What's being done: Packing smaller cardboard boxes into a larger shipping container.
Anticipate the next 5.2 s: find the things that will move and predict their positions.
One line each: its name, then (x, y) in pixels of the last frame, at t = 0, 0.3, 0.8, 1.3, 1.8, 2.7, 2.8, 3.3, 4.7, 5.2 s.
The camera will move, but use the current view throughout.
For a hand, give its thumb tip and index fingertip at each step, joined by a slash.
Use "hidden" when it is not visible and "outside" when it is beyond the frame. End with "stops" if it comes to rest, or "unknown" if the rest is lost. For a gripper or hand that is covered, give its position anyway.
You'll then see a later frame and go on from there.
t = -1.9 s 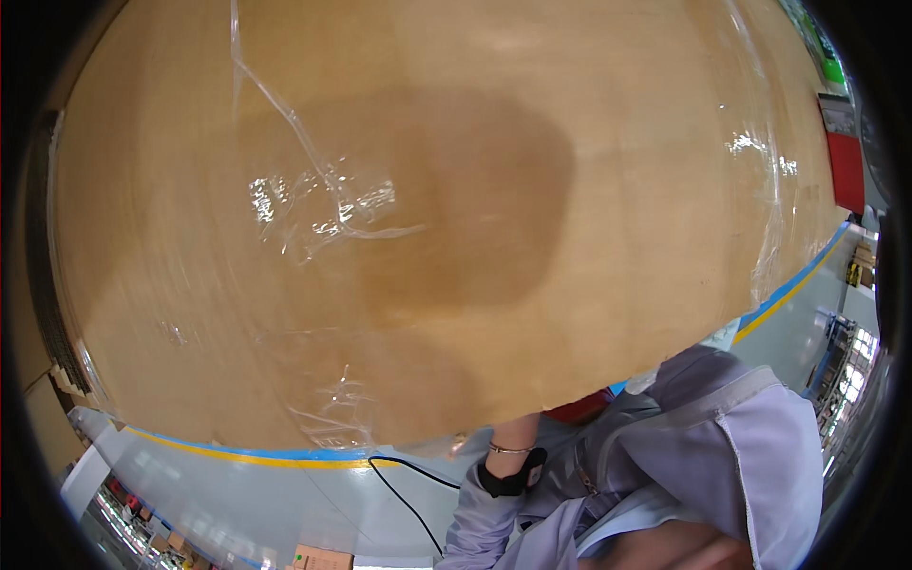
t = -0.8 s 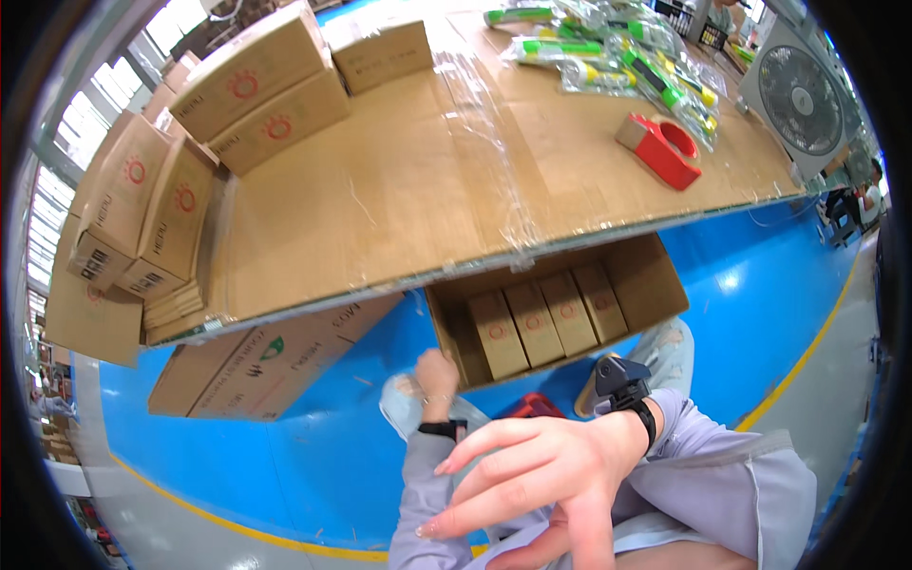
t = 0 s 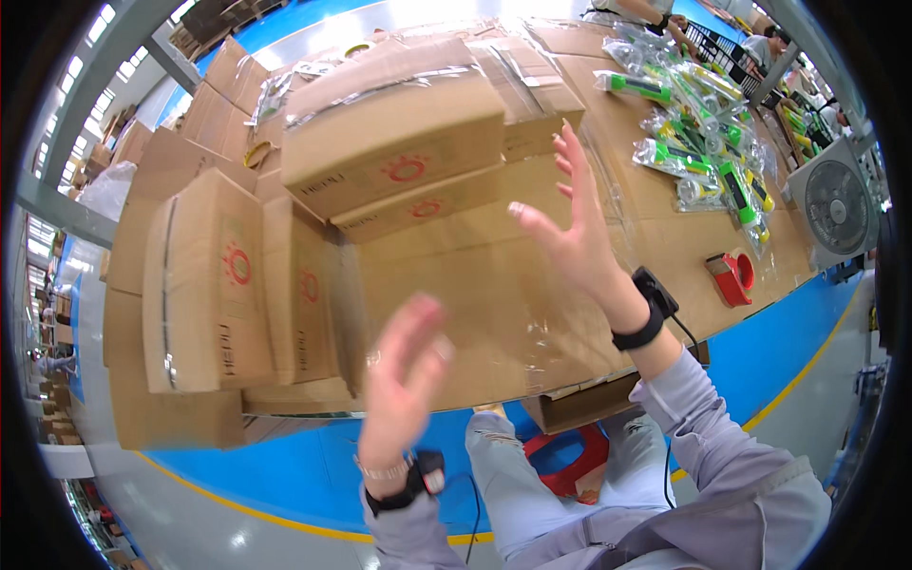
large open shipping carton: (598, 399) (598, 399) (598, 399) (598, 399) (598, 399) (599, 418) (594, 419) (607, 412) (608, 418) (605, 411)
small HEPU cardboard box: (392, 128) (388, 127) (574, 231) (603, 300) (640, 314) (670, 423) (660, 422) (608, 416) (592, 412) (570, 428)
left hand: (448, 352)/(430, 308) (330, 197)/(305, 188) (427, 291)/(396, 266) (530, 335)/(489, 312) (538, 408)/(516, 399) (567, 484)/(562, 491) (569, 486)/(564, 493) (548, 467)/(546, 471) (555, 456)/(552, 459) (556, 462)/(553, 462)
right hand: (520, 219)/(564, 137) (491, 149)/(513, 117) (677, 267)/(676, 193) (640, 338)/(639, 243) (637, 342)/(618, 268) (682, 447)/(678, 402) (674, 444)/(670, 399) (633, 448)/(653, 403) (597, 418)/(614, 374) (580, 425)/(581, 387)

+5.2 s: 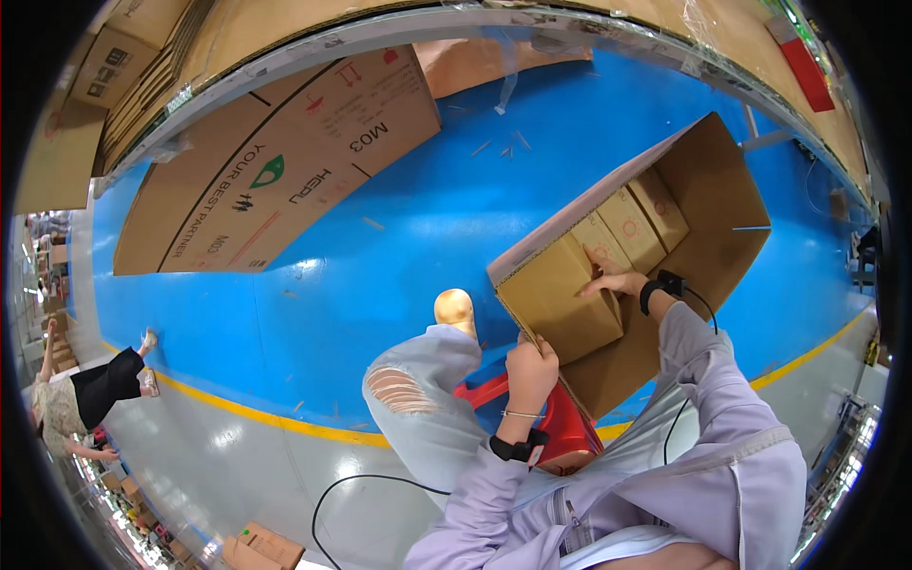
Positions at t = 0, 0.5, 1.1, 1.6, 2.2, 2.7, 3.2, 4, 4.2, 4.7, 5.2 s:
small HEPU cardboard box: (566, 296) (572, 276) (549, 296) (533, 301) (568, 296) (554, 282) (546, 293) (533, 313) (538, 314) (532, 321) (527, 322)
left hand: (540, 337)/(535, 338) (527, 333)/(523, 340) (519, 336)/(517, 339) (514, 342)/(509, 355) (524, 338)/(518, 340) (519, 338)/(515, 361) (519, 346)/(516, 352) (510, 351)/(505, 356) (512, 353)/(506, 355) (519, 353)/(513, 353) (521, 352)/(514, 354)
right hand: (581, 294)/(586, 243) (554, 315)/(575, 252) (522, 313)/(555, 267) (516, 327)/(540, 265) (570, 297)/(572, 241) (536, 301)/(554, 246) (527, 310)/(549, 260) (505, 318)/(505, 281) (512, 313)/(513, 276) (505, 317)/(504, 284) (501, 317)/(501, 283)

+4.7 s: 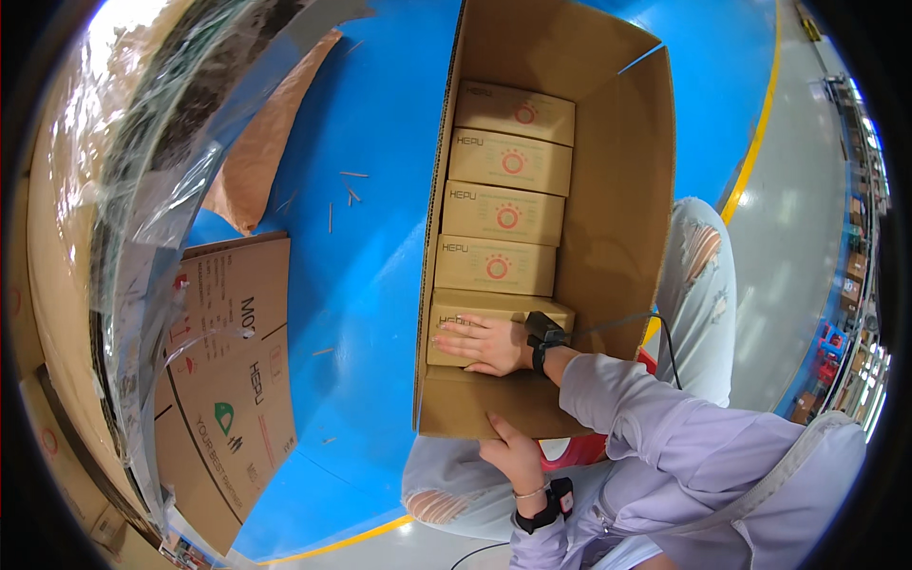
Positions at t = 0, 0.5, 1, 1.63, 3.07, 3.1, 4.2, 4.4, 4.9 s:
large open shipping carton: (539, 221) (537, 225) (536, 239) (534, 260) (505, 183) (494, 184) (451, 268) (462, 272) (472, 333)
small HEPU cardboard box: (499, 331) (499, 330) (496, 326) hidden (383, 352) stops
left hand: (492, 413)/(492, 406) (493, 411)/(493, 407) (499, 412)/(504, 410) (511, 417)/(527, 438) (542, 358)/(537, 357) (542, 360)/(536, 359) (374, 417)/(370, 422) (389, 425)/(386, 430) (215, 456)/(218, 440)

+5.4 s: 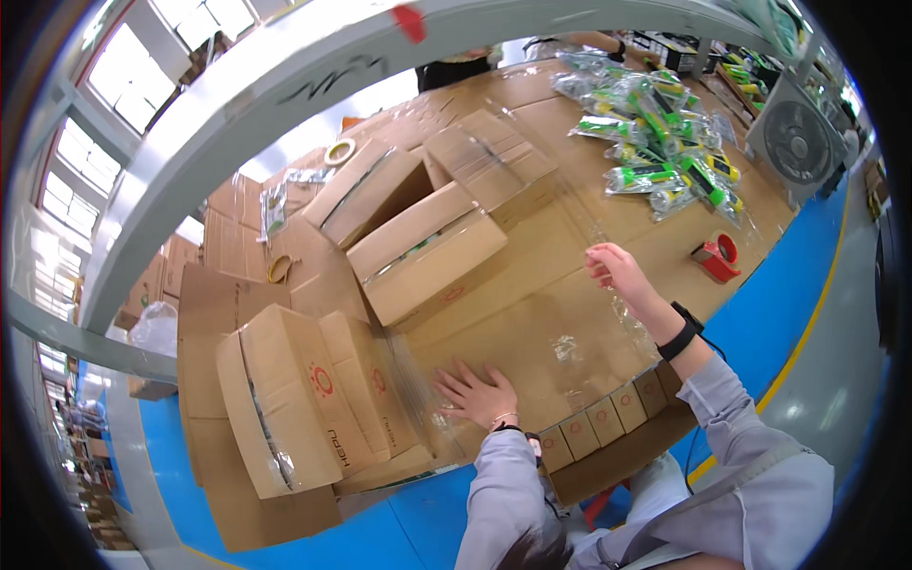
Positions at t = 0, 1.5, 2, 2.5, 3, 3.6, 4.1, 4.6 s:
small HEPU cardboard box: (426, 256) (450, 312) (524, 317) (619, 336) (642, 317) (653, 317) (669, 443) (646, 401)
left hand: (487, 368)/(453, 361) (492, 378)/(457, 371) (489, 386)/(469, 367) (620, 392)/(586, 377) (638, 383)/(614, 357) (587, 446)/(588, 430) (620, 463)/(636, 451) (617, 405)/(609, 408)
right hand: (590, 252)/(586, 258) (491, 287)/(496, 285) (567, 322)/(567, 312) (668, 338)/(668, 321) (656, 328)/(676, 251) (632, 334)/(653, 252) (686, 476)/(696, 416) (654, 415)/(672, 367)

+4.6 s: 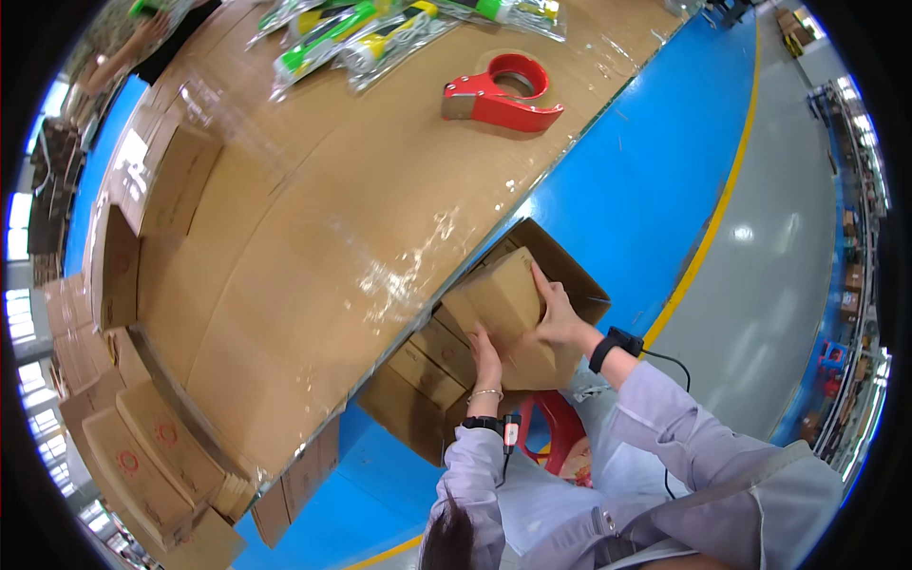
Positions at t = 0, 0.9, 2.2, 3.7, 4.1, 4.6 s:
small HEPU cardboard box: (510, 316) (561, 288) hidden hidden (528, 286) (528, 286)
small HEPU cardboard box: (131, 477) hidden (132, 492) (188, 483) (412, 501) (487, 329)
left hand: (477, 326)/(479, 326) (507, 287)/(523, 287) (170, 503)/(168, 485) (312, 484)/(306, 459) (390, 471)/(410, 441) (446, 342)/(458, 337)
right hand: (523, 338)/(536, 263) (533, 305)/(529, 273) (152, 444)/(163, 431) (270, 438)/(197, 354) (464, 503)/(426, 442) (497, 360)/(487, 294)

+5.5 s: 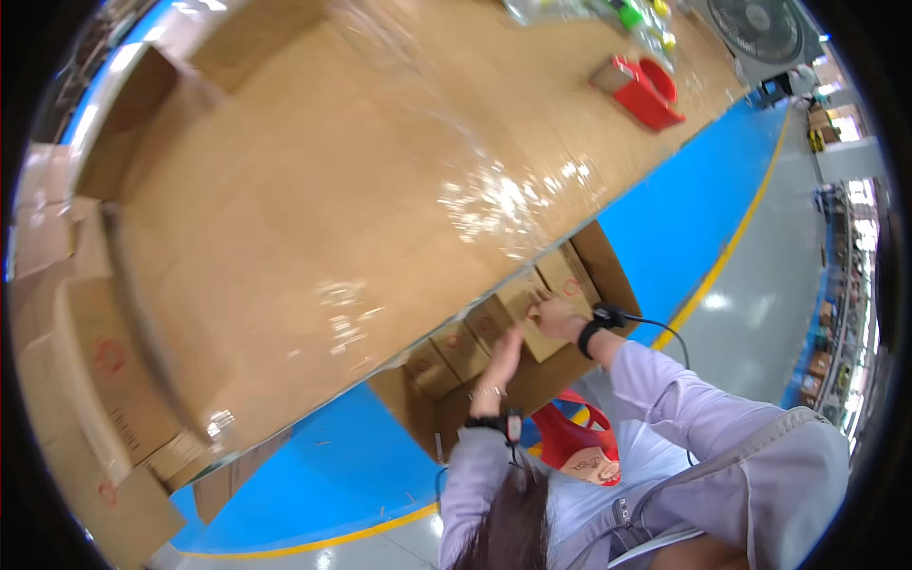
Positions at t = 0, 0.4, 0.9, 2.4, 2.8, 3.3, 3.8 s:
small HEPU cardboard box: (111, 373) (111, 373) (106, 372) (158, 320) (239, 464) (518, 415) (487, 334)
right hand: (535, 322)/(532, 307) (479, 357)/(477, 332) (165, 405)/(172, 349) (158, 385)/(124, 232) (287, 498)/(169, 403) (537, 429)/(554, 347) (482, 367)/(499, 305)

